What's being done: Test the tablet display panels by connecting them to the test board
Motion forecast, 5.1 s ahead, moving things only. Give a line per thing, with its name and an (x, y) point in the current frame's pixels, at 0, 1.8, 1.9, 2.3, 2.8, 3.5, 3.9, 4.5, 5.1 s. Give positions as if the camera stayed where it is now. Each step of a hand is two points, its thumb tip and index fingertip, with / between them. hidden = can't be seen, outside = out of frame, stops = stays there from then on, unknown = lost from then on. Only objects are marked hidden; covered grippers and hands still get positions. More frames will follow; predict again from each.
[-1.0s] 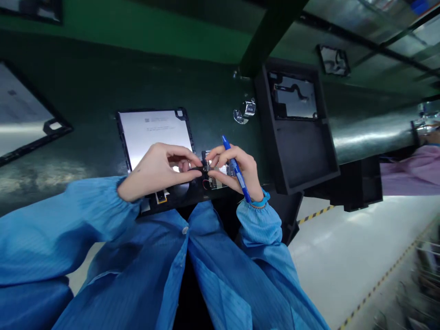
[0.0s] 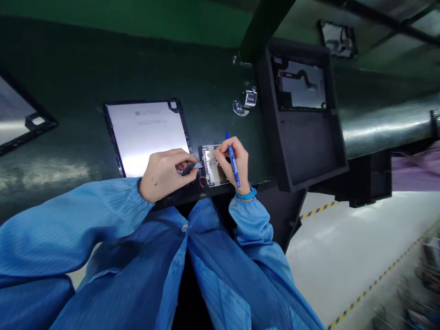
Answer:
tablet display panel: (148, 145) (152, 155) (153, 155) (220, 133) (152, 137) (149, 131) (152, 133) (149, 128) (165, 142)
blue pen: (233, 161) (208, 175) (208, 174) (268, 148) (245, 155) (238, 165) (210, 157) (205, 161) (234, 155)
clear protective film: hidden hidden hidden hidden (151, 137) (147, 127) (146, 127) (141, 122) (134, 102)
left hand: (196, 167)/(197, 165) (89, 176)/(104, 161) unknown
right hand: (214, 151)/(221, 153) (190, 199)/(183, 151) (190, 198)/(183, 150) (243, 144)/(251, 99) (219, 132)/(225, 112) (232, 151)/(231, 159) (180, 157)/(219, 97) (183, 144)/(219, 99) (200, 131)/(201, 130)

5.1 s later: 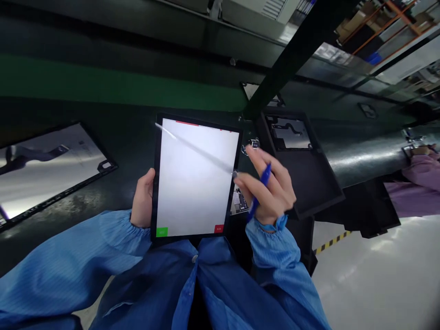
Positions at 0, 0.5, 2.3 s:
tablet display panel: (195, 180) (196, 177) (194, 190)
blue pen: (259, 192) (293, 222) (237, 142)
clear protective film: (195, 160) (201, 198) (133, 131)
right hand: (235, 176)/(236, 177) (259, 208)/(260, 211) (239, 124)/(218, 124)

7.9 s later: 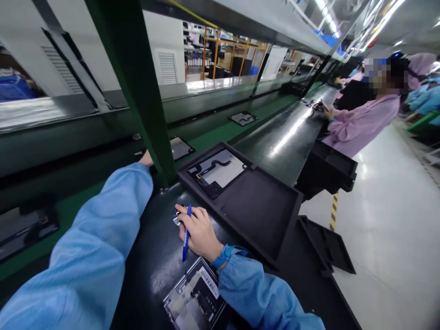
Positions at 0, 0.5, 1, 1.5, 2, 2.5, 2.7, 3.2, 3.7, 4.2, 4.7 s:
tablet display panel: (218, 171) (218, 171) (218, 171) (221, 174) (220, 180) outside outside outside outside outside outside
blue pen: (187, 233) (183, 233) (215, 218) (233, 181) (258, 191) outside outside outside outside outside outside
right hand: (182, 225)/(174, 222) (179, 227)/(172, 222) (208, 210)/(206, 203) (228, 182)/(237, 176) (237, 190)/(234, 185) outside outside outside outside outside outside

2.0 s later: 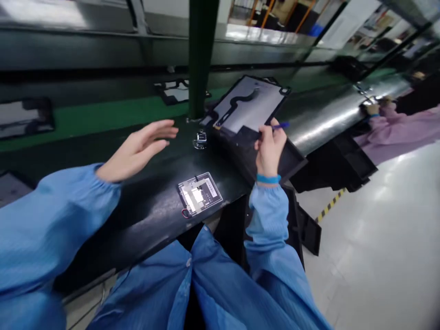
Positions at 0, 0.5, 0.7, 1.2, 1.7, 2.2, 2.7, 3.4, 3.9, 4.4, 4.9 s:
tablet display panel: (246, 112) (128, 188) (126, 188) (130, 186) (136, 189) (136, 194) (133, 189) (133, 189) (133, 189) (133, 189) (129, 195)
blue pen: (276, 127) (197, 203) (159, 216) (165, 220) (164, 185) (155, 180) (174, 193) (190, 194) (191, 194) (198, 190) (181, 209)
left hand: (171, 142)/(178, 122) (105, 183)/(102, 174) (105, 184)/(101, 174) (108, 185)/(105, 177) (112, 186)/(111, 178) (110, 188)/(91, 165) (147, 206)/(151, 197) (167, 198)/(170, 196) (168, 199)/(171, 197) (157, 201)/(153, 181) (90, 202)/(112, 199)
right hand: (259, 122)/(257, 119) (178, 185)/(170, 182) (137, 208)/(139, 203) (133, 216)/(149, 222) (139, 179)/(145, 183) (124, 182)/(142, 176) (144, 200)/(163, 197) (181, 193)/(181, 182) (182, 193)/(182, 183) (182, 181)/(185, 174) (167, 229)/(160, 186)

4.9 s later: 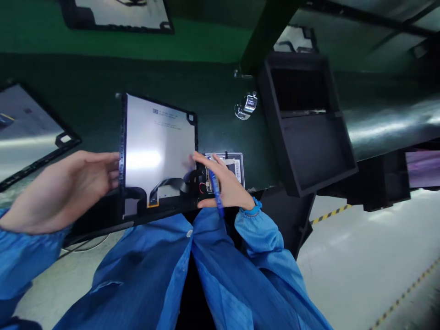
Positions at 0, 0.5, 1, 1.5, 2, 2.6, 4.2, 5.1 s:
tablet display panel: (159, 156) (203, 145) (155, 145) (160, 148) (163, 147) (172, 147) (172, 156) (179, 165)
blue pen: (216, 190) (258, 161) (243, 179) (244, 178) (210, 174) (243, 167) (226, 149) (219, 101)
clear protective film: hidden (204, 144) (154, 145) (159, 148) (159, 145) (169, 145) (136, 125) (89, 105)
left hand: (117, 152)/(141, 155) (143, 131)/(163, 130) (98, 138)/(134, 146) (115, 124)/(127, 134) (110, 128)/(139, 124) (115, 135)/(140, 132) (122, 138)/(158, 146) (130, 138)/(159, 140)
right hand: (197, 207)/(195, 155) (221, 152)/(261, 107) (237, 159)/(233, 165) (236, 158)/(234, 161) (190, 160)/(221, 122) (231, 136)/(236, 116) (166, 123)/(183, 148) (206, 74)/(191, 72)

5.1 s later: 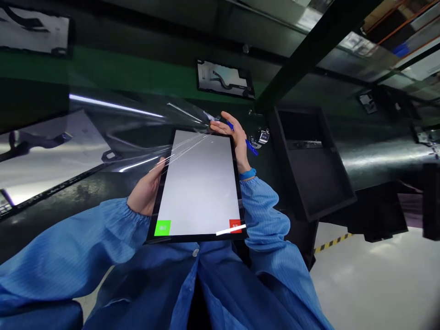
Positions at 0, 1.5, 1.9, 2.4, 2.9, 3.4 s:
tablet display panel: (199, 185) (196, 174) (194, 174) (191, 173) (191, 172) (188, 171)
blue pen: (242, 138) (268, 153) (215, 197) (255, 202) (252, 199) (236, 200)
clear protective film: (141, 133) (196, 171) (194, 172) (191, 171) (191, 171) (188, 169)
left hand: (166, 161)/(188, 163) (164, 159)/(181, 160) (166, 158)/(180, 158) (156, 159)/(172, 157) (159, 159)/(171, 158) (157, 157)/(164, 154)
right hand: (238, 121)/(221, 113) (242, 152)/(246, 114) (198, 184)/(195, 178) (247, 183)/(242, 183) (245, 183)/(240, 182) (225, 193)/(228, 186)

